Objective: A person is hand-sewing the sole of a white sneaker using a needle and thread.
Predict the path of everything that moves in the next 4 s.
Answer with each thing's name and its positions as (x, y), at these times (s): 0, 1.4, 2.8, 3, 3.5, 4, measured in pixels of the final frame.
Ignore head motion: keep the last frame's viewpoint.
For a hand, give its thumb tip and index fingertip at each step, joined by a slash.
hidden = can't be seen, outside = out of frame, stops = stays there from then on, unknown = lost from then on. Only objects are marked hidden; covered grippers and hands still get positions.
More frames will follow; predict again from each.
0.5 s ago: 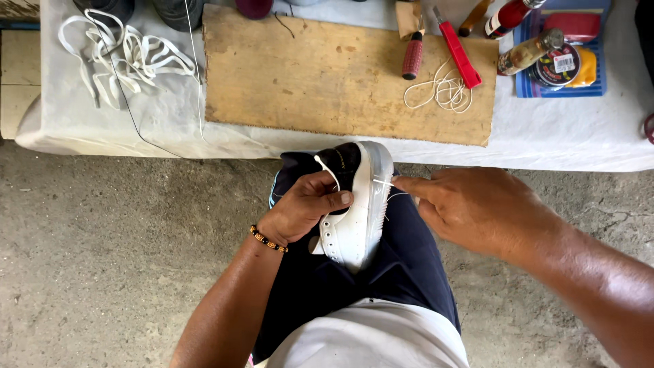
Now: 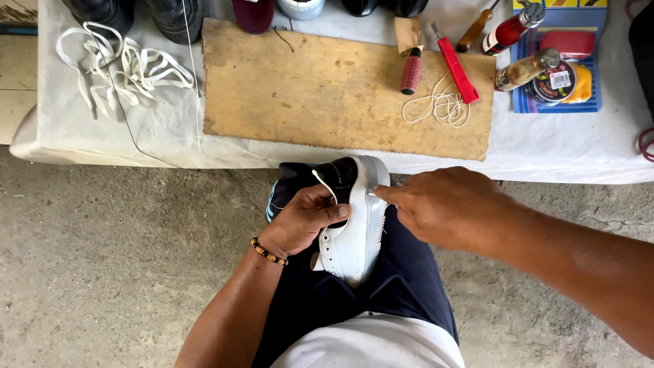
wooden-handled stitching awl: (380, 192) (392, 198) (403, 197) (407, 199) (441, 258) (466, 268)
white sewing thread: hidden (293, 183) (391, 199) (391, 198) (409, 244) (430, 235)
left hand: (347, 210)/(343, 206) (338, 207)/(356, 198) (294, 193)/(289, 187) (295, 195)/(290, 186) (325, 203)/(329, 185) (390, 213)/(398, 204)
right hand: (404, 204)/(381, 193) (390, 205)/(407, 198) (414, 201)/(401, 195) (416, 205)/(406, 200) (429, 237)/(405, 233) (447, 268)/(432, 261)

